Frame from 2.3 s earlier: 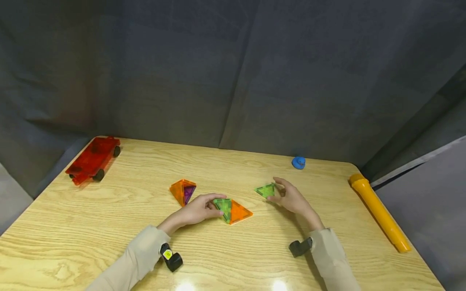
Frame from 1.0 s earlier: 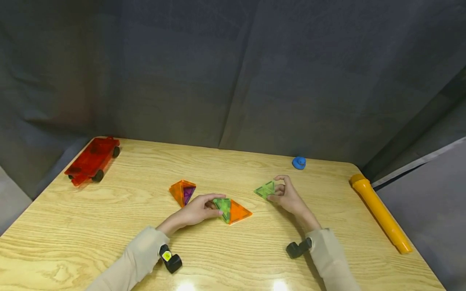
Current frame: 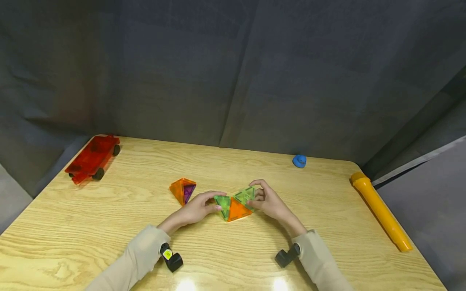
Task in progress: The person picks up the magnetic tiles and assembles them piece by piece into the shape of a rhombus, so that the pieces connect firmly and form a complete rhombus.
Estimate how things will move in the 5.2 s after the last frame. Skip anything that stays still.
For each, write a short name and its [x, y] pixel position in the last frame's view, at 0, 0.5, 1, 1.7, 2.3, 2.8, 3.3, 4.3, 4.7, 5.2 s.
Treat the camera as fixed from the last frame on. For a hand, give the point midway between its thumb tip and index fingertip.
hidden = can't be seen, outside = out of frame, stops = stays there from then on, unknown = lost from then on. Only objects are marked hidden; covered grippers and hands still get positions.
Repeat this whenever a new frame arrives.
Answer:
green triangular magnetic tile: [224, 205] [225, 205] [226, 200] [231, 196] [235, 195] stops
left hand: [231, 199] [233, 199] [235, 192] [240, 189] [244, 191] [246, 193] [245, 194] [243, 194] [238, 187] [206, 175]

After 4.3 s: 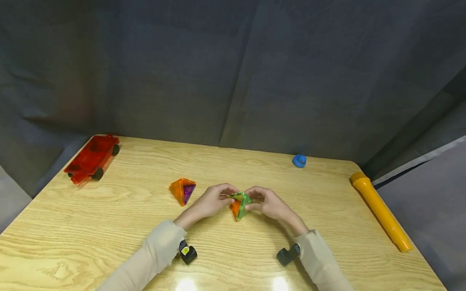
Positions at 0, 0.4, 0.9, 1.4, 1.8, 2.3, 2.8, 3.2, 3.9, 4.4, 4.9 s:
green triangular magnetic tile: [244, 204] [245, 204] [245, 204] [245, 203] [245, 204] [244, 201] [240, 197] [237, 197] [230, 197] [225, 197] [229, 193]
green triangular magnetic tile: [237, 196] [237, 196] [237, 197] [237, 197] [237, 197] [238, 193] [235, 189] [232, 188] [227, 189] hidden hidden
orange triangular magnetic tile: [236, 208] [235, 207] [235, 207] [235, 206] [235, 207] [235, 202] [231, 199] [229, 197] [224, 197] hidden hidden
orange and purple magnetic tile pyramid: [182, 191] [182, 191] [182, 191] [183, 191] [185, 191] [194, 195] [206, 196] [210, 196] [213, 197] [212, 198] [216, 193]
left hand: [243, 194] [237, 187] [206, 175] [193, 184] [192, 185] [202, 189] [214, 190] [219, 189] [222, 189] [221, 190] [225, 186]
right hand: [250, 200] [251, 196] [249, 199] [248, 200] [249, 201] [249, 197] [245, 193] [243, 192] [237, 191] [231, 191] [234, 186]

